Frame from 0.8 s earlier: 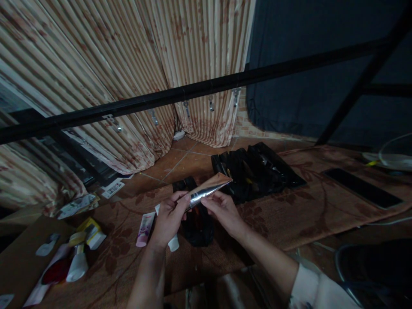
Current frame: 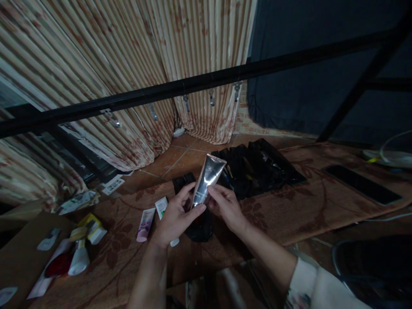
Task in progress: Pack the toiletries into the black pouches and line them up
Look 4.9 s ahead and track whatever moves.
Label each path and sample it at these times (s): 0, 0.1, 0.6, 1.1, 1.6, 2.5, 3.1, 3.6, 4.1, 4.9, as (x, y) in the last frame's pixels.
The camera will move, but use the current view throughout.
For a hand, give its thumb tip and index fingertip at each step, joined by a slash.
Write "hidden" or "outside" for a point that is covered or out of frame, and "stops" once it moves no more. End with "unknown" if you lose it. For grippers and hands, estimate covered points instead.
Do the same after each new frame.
left hand: (204, 207)/(200, 184) (205, 208)/(196, 180) (204, 211)/(202, 187) (204, 208)/(206, 192) (204, 207)/(206, 193) (205, 209)/(207, 195) (204, 211)/(201, 186) (207, 211)/(202, 186) (204, 208)/(201, 185) (204, 209)/(202, 189)
right hand: (210, 188)/(205, 196) (207, 191)/(203, 195) (205, 194)/(201, 194) (205, 194)/(201, 195) (204, 194)/(202, 197) (204, 194)/(203, 200) (208, 190)/(204, 187) (207, 192)/(204, 190) (211, 190)/(204, 190) (203, 197)/(202, 190)

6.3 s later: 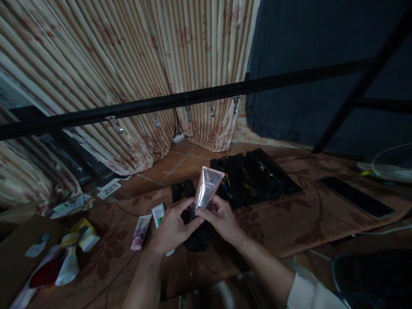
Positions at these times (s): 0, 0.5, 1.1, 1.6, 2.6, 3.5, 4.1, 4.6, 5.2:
shiny rose-gold tube: (207, 190) (207, 189) (206, 190) (204, 192) (199, 192) (196, 200) (196, 201) (196, 202) (193, 200)
left hand: (202, 218)/(203, 202) (202, 218)/(200, 198) (202, 218)/(198, 196) (197, 217)/(197, 191) (198, 208)/(202, 198) (192, 203)/(195, 214) (193, 203)/(197, 206) (192, 204)/(196, 208) (195, 207)/(197, 200)
right hand: (198, 211)/(197, 201) (199, 209)/(198, 200) (202, 204)/(197, 197) (203, 205)/(198, 197) (202, 202)/(200, 199) (203, 202)/(200, 199) (203, 202)/(200, 199) (203, 202)/(200, 198) (201, 205)/(198, 199)

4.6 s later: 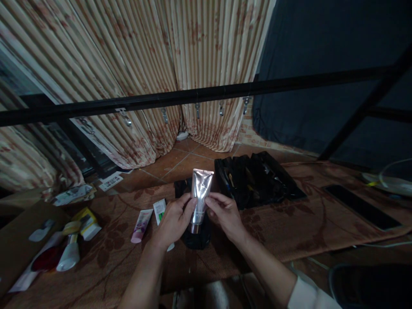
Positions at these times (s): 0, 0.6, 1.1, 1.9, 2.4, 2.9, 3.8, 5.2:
shiny rose-gold tube: (200, 199) (197, 197) (177, 187) (194, 187) (195, 189) (192, 189) (189, 194) (192, 196)
left hand: (196, 201)/(199, 205) (199, 204)/(201, 197) (182, 190)/(180, 190) (171, 188)/(170, 189) (168, 188)/(171, 187) (167, 189)/(170, 190) (164, 192)/(164, 195) (159, 188)/(164, 188)
right hand: (207, 200)/(204, 196) (204, 203)/(202, 196) (199, 210)/(199, 197) (221, 189)/(217, 192) (222, 190)/(219, 191) (220, 191)/(218, 185) (217, 197)/(216, 191) (212, 203)/(215, 193)

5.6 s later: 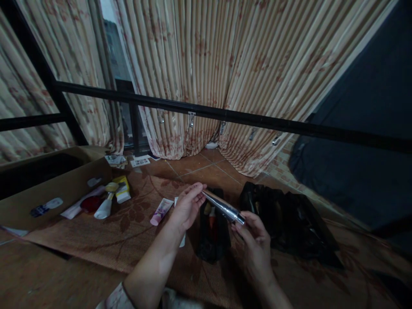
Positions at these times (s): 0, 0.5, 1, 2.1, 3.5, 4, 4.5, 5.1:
shiny rose-gold tube: (223, 206) (223, 205) (223, 204) (221, 204) (224, 201) (220, 206) (226, 210) (228, 213)
left hand: (202, 186)/(202, 184) (207, 192)/(204, 179) (208, 193)/(205, 179) (211, 194)/(209, 183) (207, 190)/(207, 184) (204, 190)/(203, 186) (194, 195)/(194, 195) (186, 221)/(182, 209)
right hand: (237, 224)/(241, 215) (236, 223)/(239, 211) (235, 224)/(238, 211) (232, 224)/(236, 212) (247, 219)/(238, 215) (238, 224)/(236, 214) (242, 224)/(246, 214) (237, 227)/(245, 215)

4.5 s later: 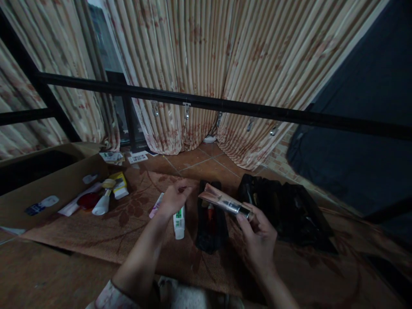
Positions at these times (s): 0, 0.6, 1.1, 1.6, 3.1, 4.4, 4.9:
shiny rose-gold tube: (223, 202) (226, 205) (209, 214) (209, 214) (209, 214) (209, 214) hidden
white and green toothpaste tube: (179, 215) (179, 214) (182, 211) hidden (231, 188) (233, 196) (237, 232)
left hand: (192, 189)/(192, 189) (185, 214)/(180, 203) (182, 214)/(185, 194) unknown
right hand: (240, 215)/(244, 205) (235, 218)/(243, 206) (219, 228)/(217, 216) (230, 221)/(223, 217) (239, 210)/(234, 209) (240, 212)/(234, 218) (236, 222)/(228, 230)

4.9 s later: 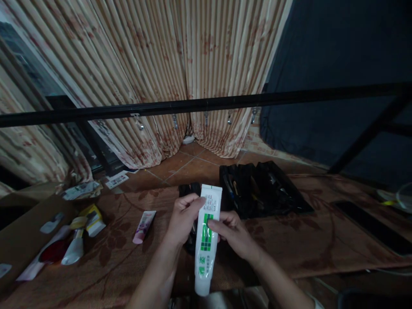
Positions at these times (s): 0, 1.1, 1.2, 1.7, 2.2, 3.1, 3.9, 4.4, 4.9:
white and green toothpaste tube: (207, 236) (208, 192) (209, 194) (209, 197) (209, 200) (206, 205) (207, 205) (196, 202) (195, 200)
left hand: (206, 199)/(201, 214) (205, 195)/(198, 202) (205, 194)/(198, 202) (205, 194)/(202, 203) (207, 196)/(201, 208) (203, 195)/(199, 201) (206, 197)/(203, 199) (197, 194)/(191, 194) (193, 192)/(188, 193)
right hand: (209, 223)/(206, 233) (224, 192)/(216, 207) (224, 192)/(217, 205) (209, 202)/(209, 212) (212, 199)/(212, 210) (210, 203)/(210, 203) (211, 205)/(211, 210) (224, 202)/(218, 204) (225, 199)/(221, 199)

